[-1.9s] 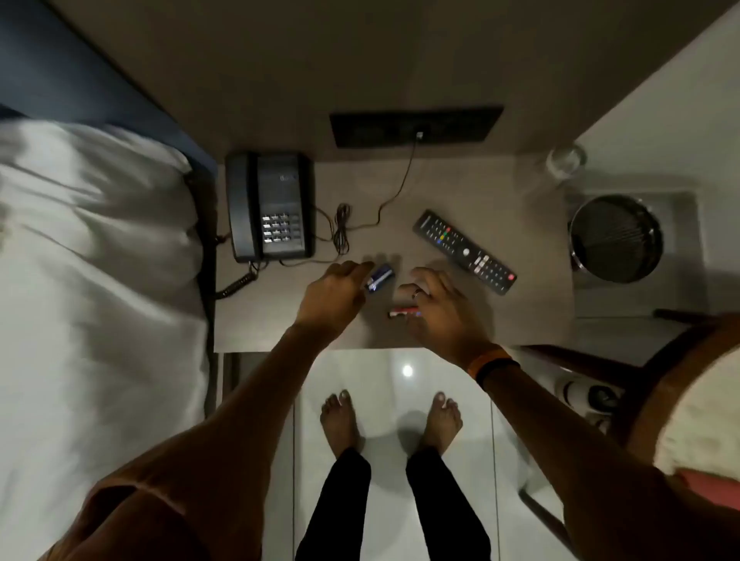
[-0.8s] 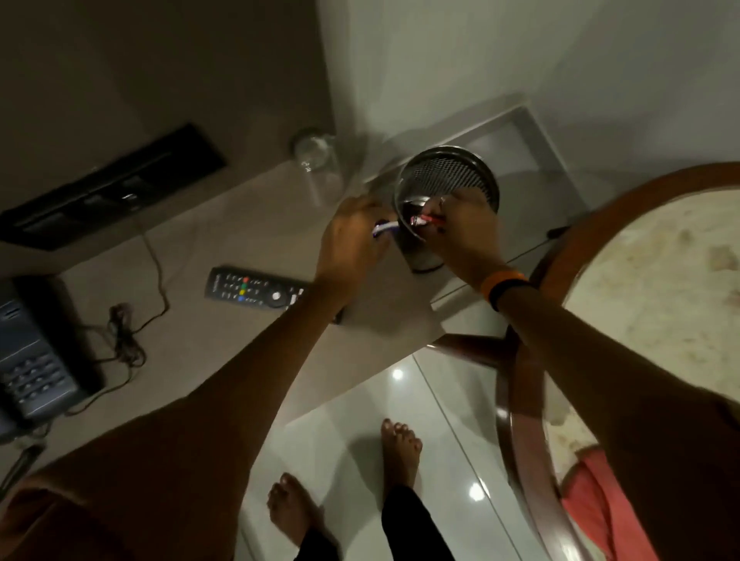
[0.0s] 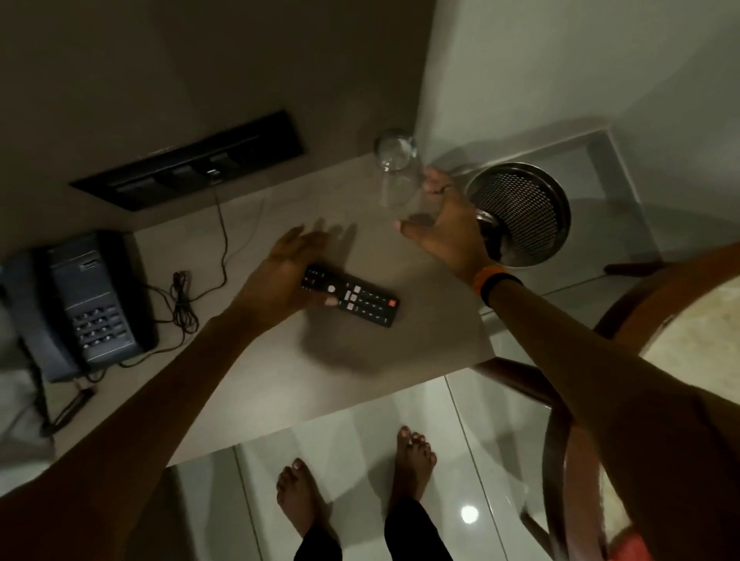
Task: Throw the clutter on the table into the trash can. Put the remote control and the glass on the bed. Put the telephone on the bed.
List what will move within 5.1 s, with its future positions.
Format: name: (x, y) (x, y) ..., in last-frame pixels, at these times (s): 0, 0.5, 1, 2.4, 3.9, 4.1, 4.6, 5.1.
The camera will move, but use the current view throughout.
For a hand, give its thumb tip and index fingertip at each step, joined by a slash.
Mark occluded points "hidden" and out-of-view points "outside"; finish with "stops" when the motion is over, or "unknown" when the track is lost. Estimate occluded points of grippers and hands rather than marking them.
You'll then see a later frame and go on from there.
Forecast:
black remote control: (333, 290) (310, 305) outside outside stops
clear drinking glass: (398, 165) (384, 190) outside outside stops
black corded telephone: (81, 304) (81, 304) (81, 304) (81, 304) outside outside outside outside
left hand: (329, 305)/(330, 242) (308, 315)/(302, 284) outside outside outside outside outside outside
right hand: (395, 226)/(422, 173) (358, 220)/(389, 185) outside outside outside outside outside outside

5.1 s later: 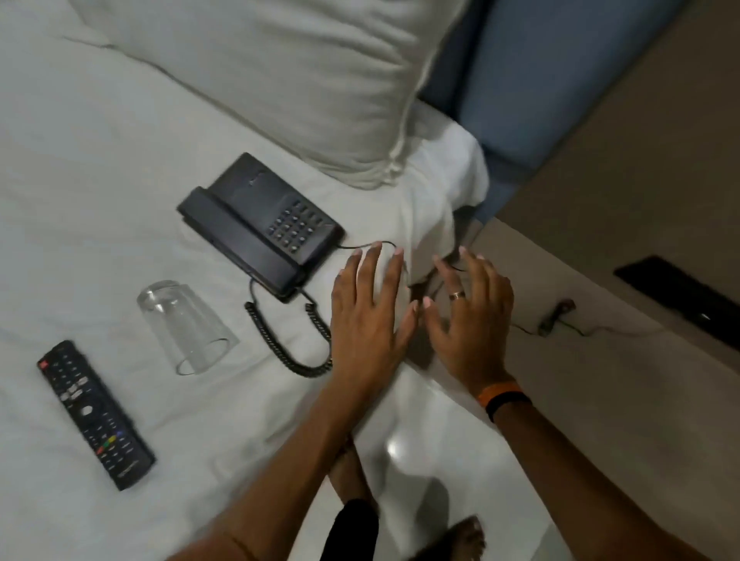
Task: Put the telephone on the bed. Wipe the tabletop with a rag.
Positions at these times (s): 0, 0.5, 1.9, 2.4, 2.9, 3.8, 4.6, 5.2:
coral red rag: hidden outside outside (484, 369) (514, 316) (640, 309) (663, 373) outside
left hand: (418, 298)/(391, 251) (635, 471)/(624, 407) outside (418, 367)/(422, 345) (462, 324)/(477, 300) (577, 312)/(585, 292) (601, 404)/(609, 365) (708, 369)/(722, 347)
right hand: (428, 301)/(442, 261) (636, 479)/(679, 460) outside (465, 394)/(452, 360) (496, 346)/(491, 310) (597, 326)/(595, 303) (619, 391)/(617, 372) (719, 380)/(731, 360)

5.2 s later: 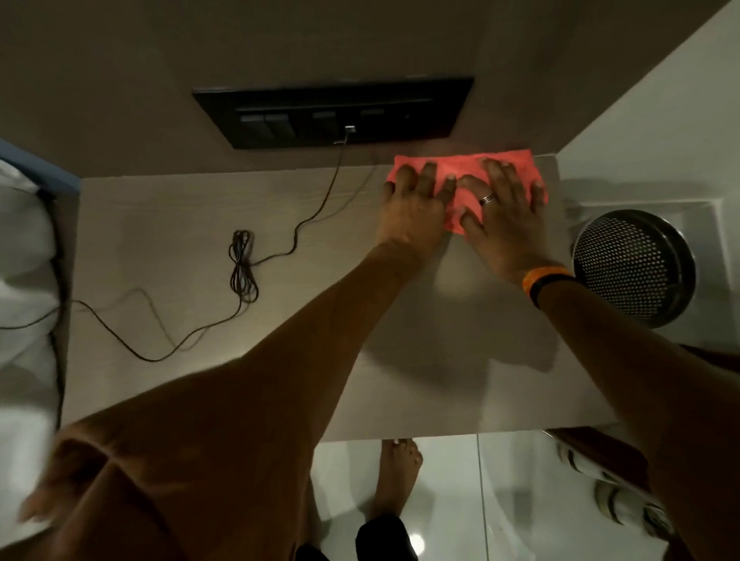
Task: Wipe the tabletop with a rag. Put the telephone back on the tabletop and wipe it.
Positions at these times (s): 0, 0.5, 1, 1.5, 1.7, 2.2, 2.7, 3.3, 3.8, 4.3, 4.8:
black corded telephone: hidden hidden hidden hidden hidden hidden hidden outside outside (205, 272) (186, 217)
coral red rag: (465, 187) (490, 264) (526, 416) (468, 402) (481, 390) (388, 412) (282, 436) (262, 435) (245, 434) stops
left hand: (442, 215)/(446, 174) (455, 311)/(463, 275) (462, 471)/(497, 417) (421, 410)/(407, 341) (425, 427)/(423, 363) (354, 437)/(358, 393) (230, 412)/(196, 353) outside outside (80, 340)/(55, 277) (78, 265)/(60, 214)
right hand: (468, 215)/(468, 180) (488, 317)/(494, 274) (530, 447)/(530, 411) (505, 390)/(509, 350) (457, 423)/(469, 372) (394, 436)/(397, 394) (231, 416)/(245, 357) outside outside (175, 333)/(191, 286) (168, 266)/(188, 226)

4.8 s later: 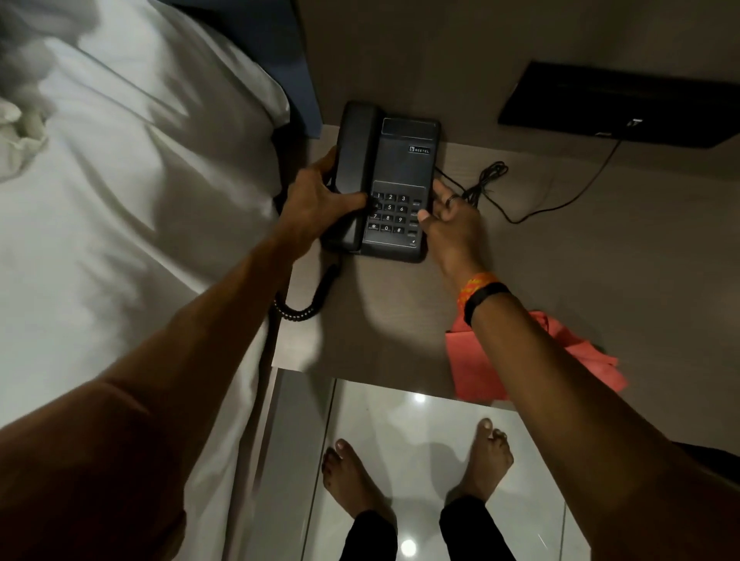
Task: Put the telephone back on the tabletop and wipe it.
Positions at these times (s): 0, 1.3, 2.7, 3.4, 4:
black corded telephone: (384, 183) (404, 204) stops
coral red rag: (532, 359) (387, 134) (463, 165) (510, 335) (525, 350)
left hand: (369, 203)/(346, 159) (367, 237)/(360, 120) (406, 252)/(429, 156) (500, 381)/(502, 333) (443, 284)/(476, 219)
right hand: (419, 220)/(435, 190) (367, 227)/(378, 113) (461, 201)/(443, 171) (534, 388)/(524, 358) (546, 397)/(535, 361)

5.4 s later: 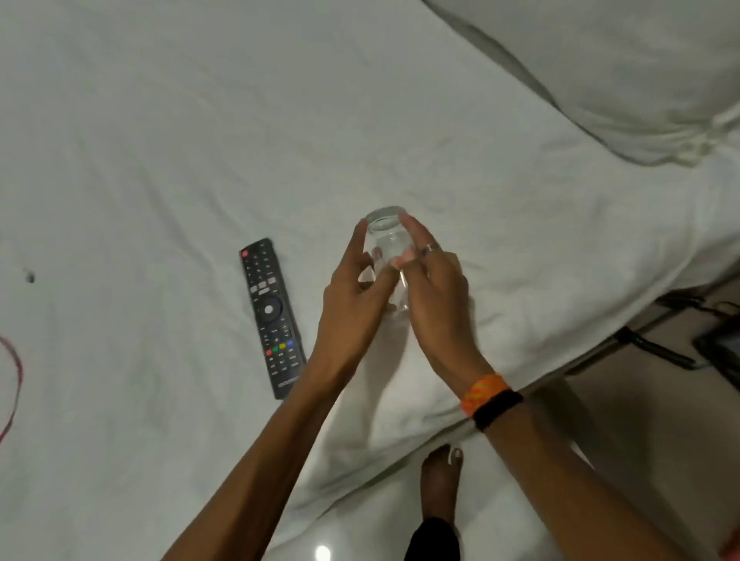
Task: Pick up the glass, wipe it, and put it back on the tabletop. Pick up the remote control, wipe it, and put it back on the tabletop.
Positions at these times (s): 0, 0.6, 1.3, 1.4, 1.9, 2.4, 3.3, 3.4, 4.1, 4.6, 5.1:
clear drinking glass: (391, 254) outside outside outside outside outside outside outside outside outside outside
coral red rag: (732, 546) (732, 546) outside outside outside outside outside outside stops
left hand: (404, 252)/(380, 206) outside outside outside outside outside outside outside outside outside (735, 365)/(685, 275)
right hand: (410, 252)/(402, 212) outside outside outside outside outside outside outside outside outside outside

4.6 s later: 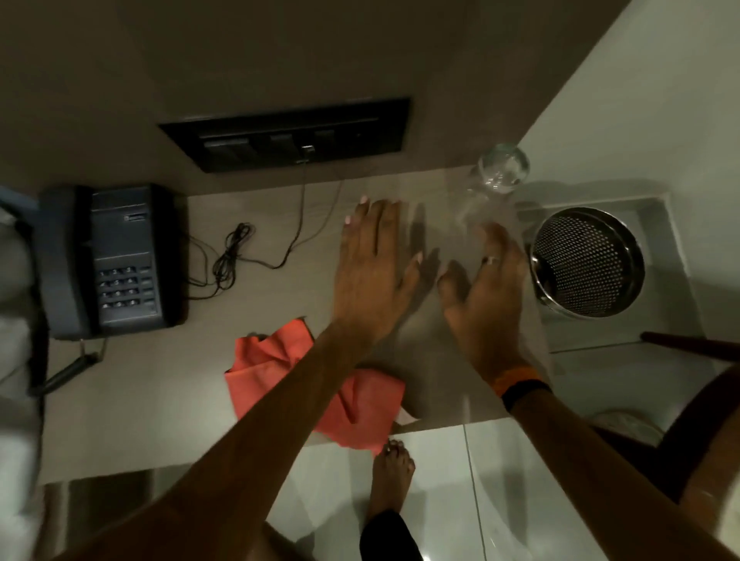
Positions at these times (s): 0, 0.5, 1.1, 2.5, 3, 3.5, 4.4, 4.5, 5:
black remote control: hidden hidden outside (197, 382) (213, 401) (229, 420) (213, 421) (214, 435) (250, 374)
coral red rag: (314, 387) (314, 387) hidden (296, 376) (268, 359) (239, 341) (209, 372) (216, 366) (244, 432)
left hand: (423, 254)/(389, 204) outside outside (162, 371)/(185, 338) unknown
right hand: (448, 267)/(482, 228) outside outside (305, 345)/(283, 322) unknown

